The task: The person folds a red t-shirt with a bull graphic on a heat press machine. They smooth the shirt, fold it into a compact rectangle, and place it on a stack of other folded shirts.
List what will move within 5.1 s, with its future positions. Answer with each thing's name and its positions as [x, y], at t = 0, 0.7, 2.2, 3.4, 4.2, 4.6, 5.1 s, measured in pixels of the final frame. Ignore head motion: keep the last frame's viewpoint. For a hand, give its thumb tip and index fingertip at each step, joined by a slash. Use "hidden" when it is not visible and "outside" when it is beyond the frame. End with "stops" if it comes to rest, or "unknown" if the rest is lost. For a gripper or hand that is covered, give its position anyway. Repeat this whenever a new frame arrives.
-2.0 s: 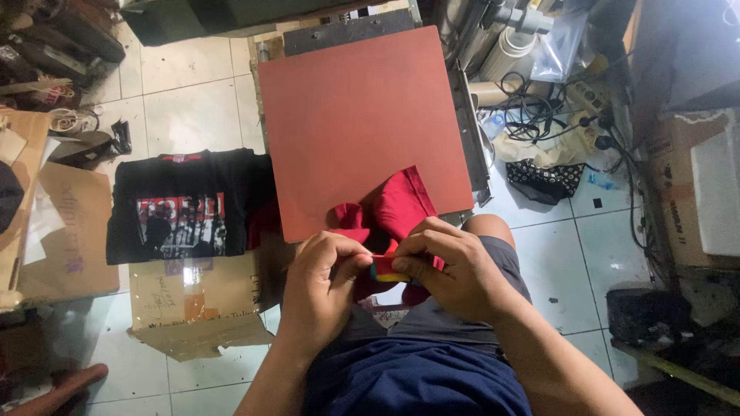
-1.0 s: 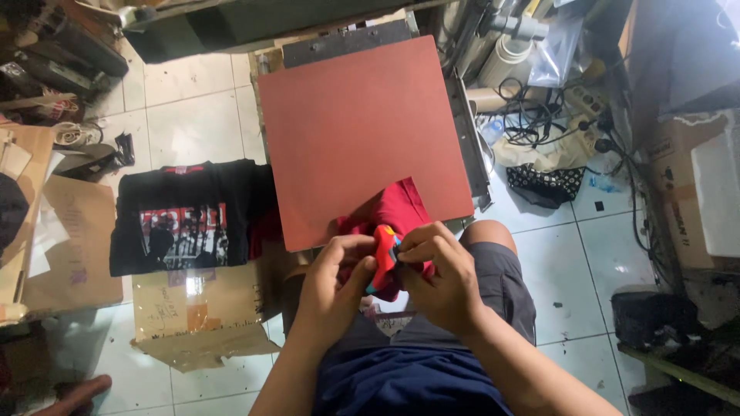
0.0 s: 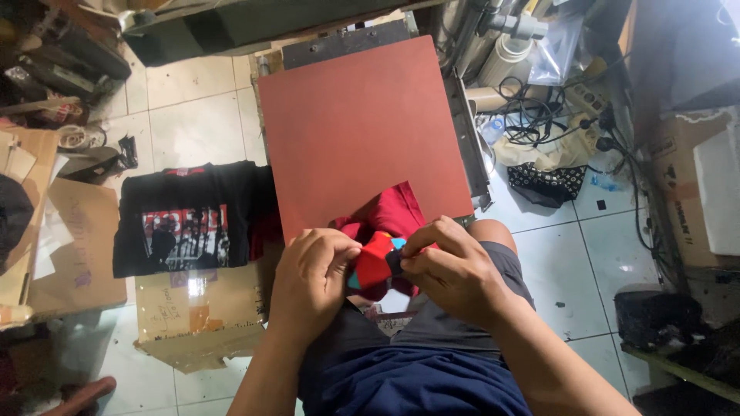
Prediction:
left hand: [354, 249]/[354, 248] [360, 247]/[358, 245] [378, 252]/[364, 244] [372, 245]/[367, 240] [353, 248]/[360, 236] [337, 244]/[330, 238] [352, 245]/[350, 235]
right hand: [405, 259]/[411, 269] [379, 243]/[385, 235] [380, 241]/[377, 234] [382, 248]/[387, 244] [382, 247]/[382, 238] [394, 240]/[394, 217] [373, 258]/[375, 248]

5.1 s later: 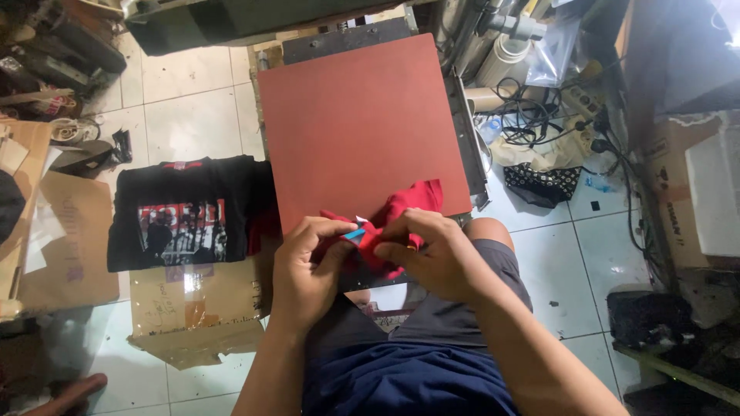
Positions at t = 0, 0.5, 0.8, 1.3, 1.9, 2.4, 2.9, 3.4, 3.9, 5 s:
red t-shirt with bull graphic: [382, 233] [379, 239] [382, 238] [377, 252] [381, 241] [374, 246] [372, 248] [363, 239] [374, 247] [377, 232]
left hand: [357, 239]/[354, 229] [344, 234]/[346, 236] [369, 242]/[364, 236] [327, 220]/[331, 228] [339, 228]/[356, 244] [332, 227]/[342, 241] [344, 228]/[350, 236] [338, 224]/[323, 219] [345, 230]/[334, 218] [355, 235]/[351, 239]
right hand: [377, 252]/[380, 243] [391, 233]/[391, 236] [387, 230]/[387, 237] [407, 225]/[407, 235] [405, 214]/[418, 199] [392, 232]/[399, 226] [382, 241]/[393, 236] [395, 227]/[401, 228] [391, 235]/[398, 231] [400, 230]/[405, 227]

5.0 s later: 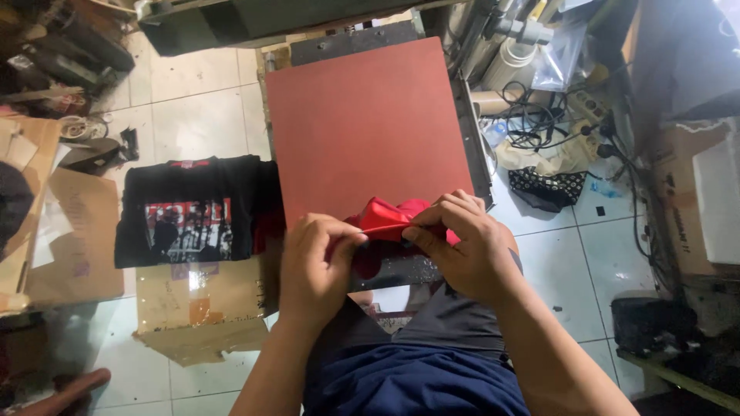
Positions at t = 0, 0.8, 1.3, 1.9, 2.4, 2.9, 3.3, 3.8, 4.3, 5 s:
red t-shirt with bull graphic: [383, 232] [385, 243] [378, 252] [371, 248] [364, 244] [366, 255] [373, 267] [370, 262] [381, 243] [365, 259]
left hand: [361, 235]/[357, 239] [355, 235]/[360, 231] [328, 230]/[332, 224] [335, 217]/[318, 229] [322, 223]/[311, 230] [324, 223]/[313, 228] [362, 231]/[355, 229] [357, 241]/[355, 238] [347, 222]/[340, 207] [327, 206]/[345, 217]
right hand: [406, 230]/[411, 228] [382, 260]/[393, 222] [387, 253]/[394, 246] [381, 252]/[395, 252] [385, 248]/[389, 226] [380, 237]/[383, 237] [378, 248]/[380, 246] [408, 257]/[408, 253] [394, 236]/[384, 228] [407, 255]/[406, 242]

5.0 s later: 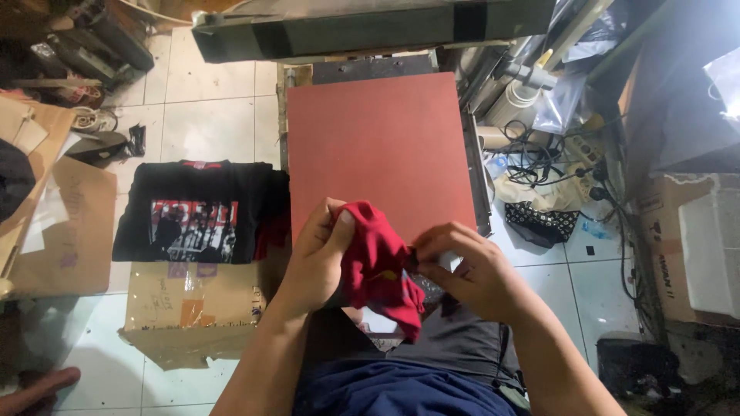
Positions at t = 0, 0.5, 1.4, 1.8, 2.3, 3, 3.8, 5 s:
red t-shirt with bull graphic: [378, 266] [432, 245] [412, 233] [404, 219] [425, 234] [412, 234] [405, 239] [389, 294]
left hand: [346, 212]/[362, 224] [410, 249]/[416, 251] [355, 233]/[372, 218] [336, 223]/[356, 201] [374, 280]/[387, 274] [367, 226]/[362, 217] [322, 241]/[309, 228] [239, 263]/[251, 269]
right hand: [419, 265]/[419, 253] [458, 218]/[462, 174] [508, 193]/[522, 185] [498, 207]/[488, 176] [485, 195]/[477, 183] [493, 201]/[488, 190] [512, 203]/[517, 191] [554, 267]/[566, 271]

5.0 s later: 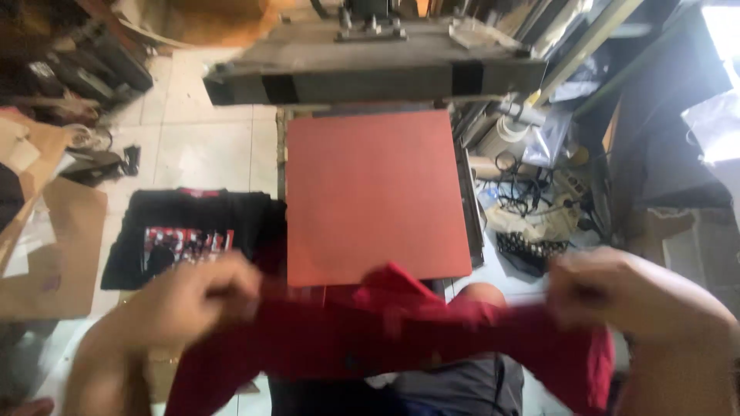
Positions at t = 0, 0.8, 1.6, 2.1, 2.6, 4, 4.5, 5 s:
red t-shirt with bull graphic: [391, 337] [375, 218] [382, 237] [388, 213] [384, 192] [379, 209] [373, 238] [384, 271]
left hand: [239, 303]/[252, 310] [318, 264]/[306, 264] [273, 236]/[269, 226] [290, 170]/[275, 175] [323, 245]/[302, 241] [248, 227]/[261, 226] [215, 243]/[228, 234] [126, 276]/[132, 263]
right hand: [552, 312]/[563, 316] [436, 254]/[447, 259] [517, 226]/[527, 210] [515, 172]/[530, 142] [454, 235]/[459, 231] [542, 216]/[530, 201] [508, 223]/[509, 201] [656, 223]/[640, 186]

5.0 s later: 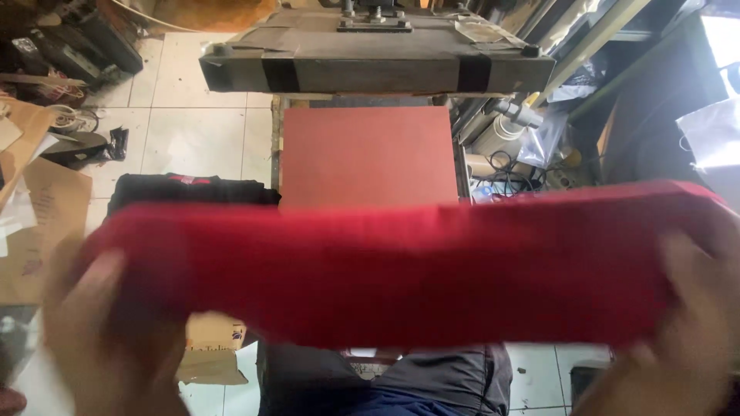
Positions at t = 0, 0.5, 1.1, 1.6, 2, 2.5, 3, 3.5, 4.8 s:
red t-shirt with bull graphic: [387, 272] [400, 161] [375, 199] [408, 201] [409, 249] [398, 133] [374, 201] [372, 202] [372, 195]
left hand: [114, 269]/[121, 255] [182, 133]/[189, 143] [294, 255]/[294, 262] [294, 241]/[288, 249] [183, 239]/[181, 225] [161, 104]/[155, 103] [289, 258]/[288, 265] [294, 266]/[283, 269] [302, 278]/[305, 276]
right hand: [663, 233]/[647, 195] [609, 142]/[618, 108] [449, 250]/[455, 244] [546, 229]/[555, 217] [625, 220]/[640, 192] [607, 120]/[615, 88] [450, 253]/[454, 248] [450, 268]/[463, 261] [449, 277]/[457, 277]

